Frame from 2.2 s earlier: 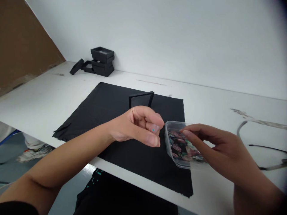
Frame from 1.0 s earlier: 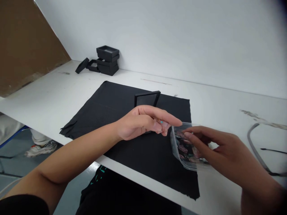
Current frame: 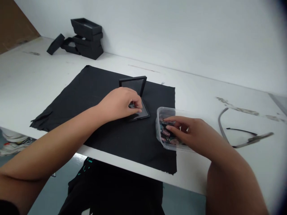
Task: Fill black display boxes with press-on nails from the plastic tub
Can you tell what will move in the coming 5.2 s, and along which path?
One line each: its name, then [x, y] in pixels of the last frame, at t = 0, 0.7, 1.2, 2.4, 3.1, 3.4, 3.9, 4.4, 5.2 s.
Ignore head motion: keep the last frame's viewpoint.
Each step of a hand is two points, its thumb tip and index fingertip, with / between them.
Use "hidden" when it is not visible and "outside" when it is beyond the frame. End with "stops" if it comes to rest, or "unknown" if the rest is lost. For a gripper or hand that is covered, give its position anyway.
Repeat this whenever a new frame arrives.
clear plastic tub of press-on nails: [173, 128] [173, 128] [173, 128] [173, 128] [173, 128] [181, 118] [179, 113] stops
slim pink press-on nail: [133, 106] [136, 105] hidden hidden hidden hidden hidden [130, 112] [130, 112]
glossy mauve press-on nail: hidden [175, 120] [201, 135] [171, 144] [158, 103] [159, 102] [161, 119] hidden hidden
left hand: [139, 110]/[139, 109] [143, 109]/[141, 106] [141, 112]/[139, 106] [170, 154]/[170, 146] [160, 104]/[151, 113] [160, 103]/[150, 114] [165, 128]/[150, 127] [171, 139]/[158, 139] [168, 177]/[158, 166]
right hand: [167, 127]/[164, 124] [173, 121]/[177, 125] [208, 131]/[197, 136] [174, 144]/[174, 143] [170, 166]/[162, 147] [173, 123]/[171, 112] [163, 127]/[165, 108] [160, 137]/[156, 132] [166, 165]/[160, 162]

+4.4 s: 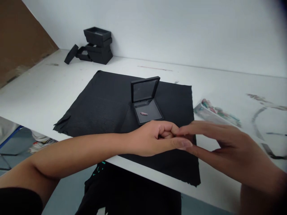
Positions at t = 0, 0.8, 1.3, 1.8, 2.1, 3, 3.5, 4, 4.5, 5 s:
glossy mauve press-on nail: hidden hidden [181, 130] [143, 117] [143, 116] [151, 111] [152, 111] [153, 111] [149, 113] [150, 114]
left hand: [194, 147]/[177, 145] [193, 192]/[179, 177] [200, 202]/[152, 164] [179, 183]/[151, 168] [178, 181]/[155, 169] [176, 174]/[155, 166] [174, 172]/[153, 163] stops
right hand: [180, 143]/[174, 138] [188, 176]/[180, 171] [182, 131]/[184, 131] [146, 120]/[149, 120] [146, 119]/[146, 120] [151, 110]/[153, 112] [152, 111]/[154, 114] [154, 111]/[158, 114] [150, 120]/[146, 111] [153, 116]/[148, 108]

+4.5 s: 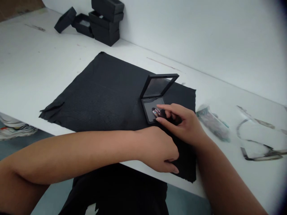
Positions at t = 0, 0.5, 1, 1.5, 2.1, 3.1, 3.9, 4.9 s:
slim pink press-on nail: [155, 113] [155, 113] [155, 113] [155, 113] [155, 113] [148, 104] hidden [145, 98]
glossy mauve press-on nail: [158, 111] [158, 111] [156, 107] [157, 101] [151, 100] [152, 107] [150, 99] [150, 100]
black hinged display box: [155, 98] [155, 98] [155, 98] [155, 98] [153, 94] stops
left hand: [176, 170]/[158, 162] [176, 171]/[159, 162] [178, 171]/[160, 162] [185, 174]/[160, 161] [182, 171]/[165, 162] [151, 112]/[148, 107] [147, 102]/[144, 102] [145, 101]/[141, 94]
right hand: [158, 118]/[155, 108] [162, 115]/[156, 105] [155, 110]/[152, 106] [157, 102]/[163, 105] [157, 96]/[156, 99] [156, 101]/[155, 101] [156, 100]/[149, 96] [153, 104]/[149, 98]

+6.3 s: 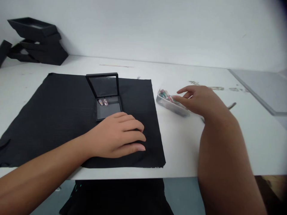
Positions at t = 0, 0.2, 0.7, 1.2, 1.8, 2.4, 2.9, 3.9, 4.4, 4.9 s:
clear plastic tub of press-on nails: [173, 103] [173, 103] [172, 105] [160, 111] [153, 114] stops
pink press-on nail: hidden hidden hidden hidden hidden hidden [160, 108] [160, 98] [159, 102] [130, 120]
left hand: [143, 147]/[144, 140] [140, 142]/[140, 140] [139, 140]/[139, 140] [140, 143]/[137, 141] [140, 144]/[137, 142] [140, 144]/[136, 141] [141, 139]/[137, 134] [141, 139]/[138, 135] [140, 139]/[138, 135] [136, 132]/[120, 133]
right hand: [171, 98]/[175, 96] [168, 100]/[170, 99] [166, 105]/[166, 104] [156, 122]/[156, 120] [157, 126]/[157, 123] [151, 122]/[158, 124] [157, 107]/[163, 107] [159, 102]/[153, 92] [159, 102]/[156, 102] [136, 126]/[123, 116]

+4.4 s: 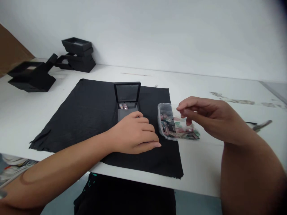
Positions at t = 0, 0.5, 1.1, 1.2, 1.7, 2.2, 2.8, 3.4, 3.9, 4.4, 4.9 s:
pink press-on nail: [182, 111] [158, 126] [158, 129] [158, 134] [167, 134] [153, 128] [155, 127] [164, 97] [131, 106] stops
left hand: [160, 145]/[156, 141] [161, 137]/[146, 136] [152, 129]/[156, 127] [152, 131]/[155, 128] [162, 138]/[159, 130] [161, 138]/[157, 135] [156, 132]/[154, 129] [116, 91]/[125, 89] [110, 91]/[123, 91] [117, 96]/[125, 100] [116, 97]/[125, 101]
right hand: [182, 111]/[178, 111] [160, 131]/[159, 122] [158, 133]/[160, 127] [155, 138]/[157, 131] [163, 129]/[160, 127] [158, 130]/[151, 128] [150, 137]/[147, 120] [158, 102]/[161, 94] [128, 109]/[130, 101] [126, 112]/[129, 103] [132, 108]/[131, 105]

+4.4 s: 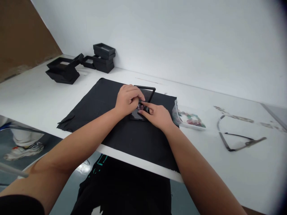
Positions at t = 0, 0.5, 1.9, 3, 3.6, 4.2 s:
left hand: [135, 96]/[142, 100] [134, 97]/[142, 101] [136, 101]/[143, 106] [139, 102]/[137, 98] [135, 108]/[141, 112] [139, 113]/[145, 118]
right hand: [139, 110]/[141, 104] [144, 108]/[143, 106] [172, 105]/[170, 107] [173, 122]/[174, 119] [183, 112]/[182, 112] [187, 113]/[185, 114]

